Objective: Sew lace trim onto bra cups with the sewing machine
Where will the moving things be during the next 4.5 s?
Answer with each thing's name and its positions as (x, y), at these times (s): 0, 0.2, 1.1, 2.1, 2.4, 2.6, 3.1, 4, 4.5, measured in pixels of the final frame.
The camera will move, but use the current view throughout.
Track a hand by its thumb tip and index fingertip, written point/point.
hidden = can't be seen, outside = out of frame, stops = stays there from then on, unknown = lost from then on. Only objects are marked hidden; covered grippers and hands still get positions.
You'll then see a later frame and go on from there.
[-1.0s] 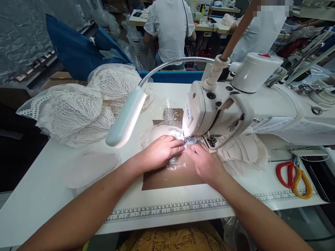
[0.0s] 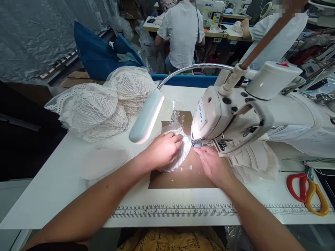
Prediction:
lace-covered padded bra cup: (173, 149) (173, 163) (174, 162) (175, 148) (174, 145) (174, 141) (174, 139) stops
left hand: (180, 149)/(183, 145) (182, 152)/(185, 149) (187, 155)/(191, 151) (188, 155)/(193, 149) (188, 153)/(194, 147) (188, 151)/(191, 145) (188, 160)/(193, 153) (189, 159)/(193, 149) (188, 158)/(193, 154)

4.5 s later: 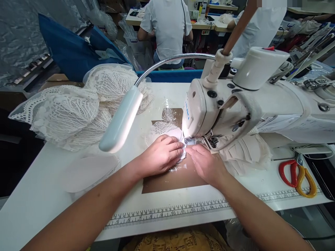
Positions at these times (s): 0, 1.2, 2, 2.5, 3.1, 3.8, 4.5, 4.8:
lace-covered padded bra cup: (166, 138) (165, 136) (164, 133) (164, 129) (151, 130) stops
lace-covered padded bra cup: (90, 173) (90, 173) (90, 173) (90, 173) (87, 185) (173, 173) (173, 173) (170, 168)
left hand: (181, 158)/(186, 153) (181, 159)/(185, 156) (179, 150)/(184, 145) (169, 138)/(174, 132) (83, 175)/(72, 184) (175, 151)/(179, 148) (183, 159)/(186, 150) (181, 156)/(185, 146)
right hand: (195, 156)/(184, 149) (196, 156)/(185, 148) (196, 155)/(184, 147) (194, 157)/(186, 151) (194, 158)/(187, 153) (189, 166)/(189, 168) (190, 156)/(187, 150) (190, 154)/(188, 146)

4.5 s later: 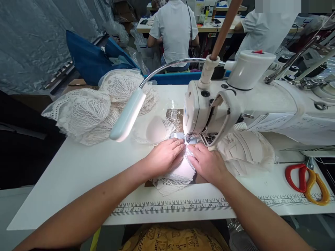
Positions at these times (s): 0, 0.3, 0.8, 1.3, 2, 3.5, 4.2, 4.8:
lace-covered padded bra cup: (174, 169) (171, 165) (170, 163) (170, 163) (169, 157) (169, 143) stops
left hand: (184, 156)/(187, 148) (182, 154)/(187, 145) (183, 163)/(186, 153) (181, 161)/(185, 152) (179, 153)/(187, 149) (177, 155)/(182, 145) (154, 153)/(157, 156) (165, 151)/(162, 148)
right hand: (191, 155)/(189, 149) (191, 152)/(190, 144) (198, 150)/(191, 145) (197, 154)/(188, 150) (197, 156)/(187, 149) (194, 152)/(186, 146) (199, 158)/(185, 155) (197, 158)/(186, 155)

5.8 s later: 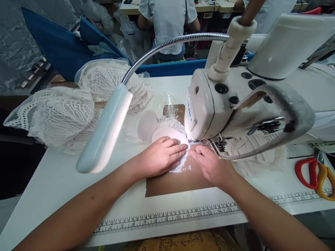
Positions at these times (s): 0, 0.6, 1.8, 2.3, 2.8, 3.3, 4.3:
lace-covered padded bra cup: (171, 145) (169, 142) (168, 141) (168, 137) (166, 132) (164, 132) (172, 155)
left hand: (180, 161)/(188, 154) (183, 160)/(185, 151) (184, 155)/(185, 145) (183, 157)/(189, 151) (180, 150)/(186, 147) (181, 151)/(183, 141) (186, 162)/(191, 152)
right hand: (203, 159)/(190, 151) (200, 159)/(190, 150) (202, 161)/(190, 153) (202, 162)/(191, 153) (202, 155)/(191, 148) (203, 155)/(193, 150) (199, 171)/(195, 171)

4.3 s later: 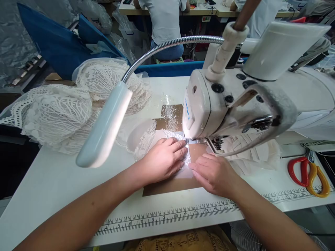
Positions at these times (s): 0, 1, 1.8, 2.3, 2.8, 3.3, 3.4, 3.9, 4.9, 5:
lace-covered padded bra cup: (170, 153) (168, 139) (165, 134) (158, 135) (168, 178) (164, 179) (163, 183) (167, 197) (169, 205) (169, 205)
small black thread snips: hidden hidden hidden (222, 175) (214, 177) (214, 172) (212, 172) (193, 164) (185, 168) (186, 167)
left hand: (184, 161)/(189, 151) (179, 152)/(185, 145) (171, 145)/(180, 142) (169, 142)/(174, 135) (171, 200)/(182, 181) (162, 162)/(167, 147) (163, 167)/(168, 159) (173, 173)/(178, 170) (180, 179)/(173, 185) (180, 179)/(173, 186)
right hand: (196, 170)/(192, 170) (197, 159)/(187, 151) (194, 154)/(186, 146) (225, 182)/(219, 171) (228, 188)/(217, 173) (222, 179)/(207, 167) (215, 176)/(203, 164) (187, 169)/(179, 154) (182, 171)/(179, 170) (182, 169)/(179, 169)

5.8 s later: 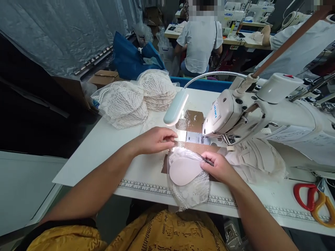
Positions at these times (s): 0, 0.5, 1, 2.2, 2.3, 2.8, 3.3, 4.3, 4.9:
lace-covered padded bra cup: (160, 130) (160, 130) (160, 130) (160, 130) (160, 130) (162, 158) (165, 164) (169, 168) (167, 165)
lace-covered padded bra cup: (187, 174) (187, 181) (187, 180) (188, 182) (186, 184) (213, 188) (209, 185) stops
small black thread snips: (208, 161) (206, 162) (206, 164) (206, 151) (208, 159) (213, 165) (194, 151) (194, 153) (195, 158)
left hand: (174, 146)/(176, 145) (189, 160)/(189, 156) (185, 158)/(181, 159) (188, 161)/(179, 169) (181, 147)/(174, 154) (176, 141)/(175, 144) (181, 149)/(185, 138) (188, 155)/(188, 159) (170, 152)/(170, 153)
right hand: (202, 163)/(201, 166) (200, 167)/(200, 168) (198, 168)/(194, 159) (201, 154)/(199, 151) (196, 161)/(196, 150) (210, 166)/(206, 169) (185, 153)/(188, 158) (189, 155)/(187, 155) (189, 156)/(190, 165)

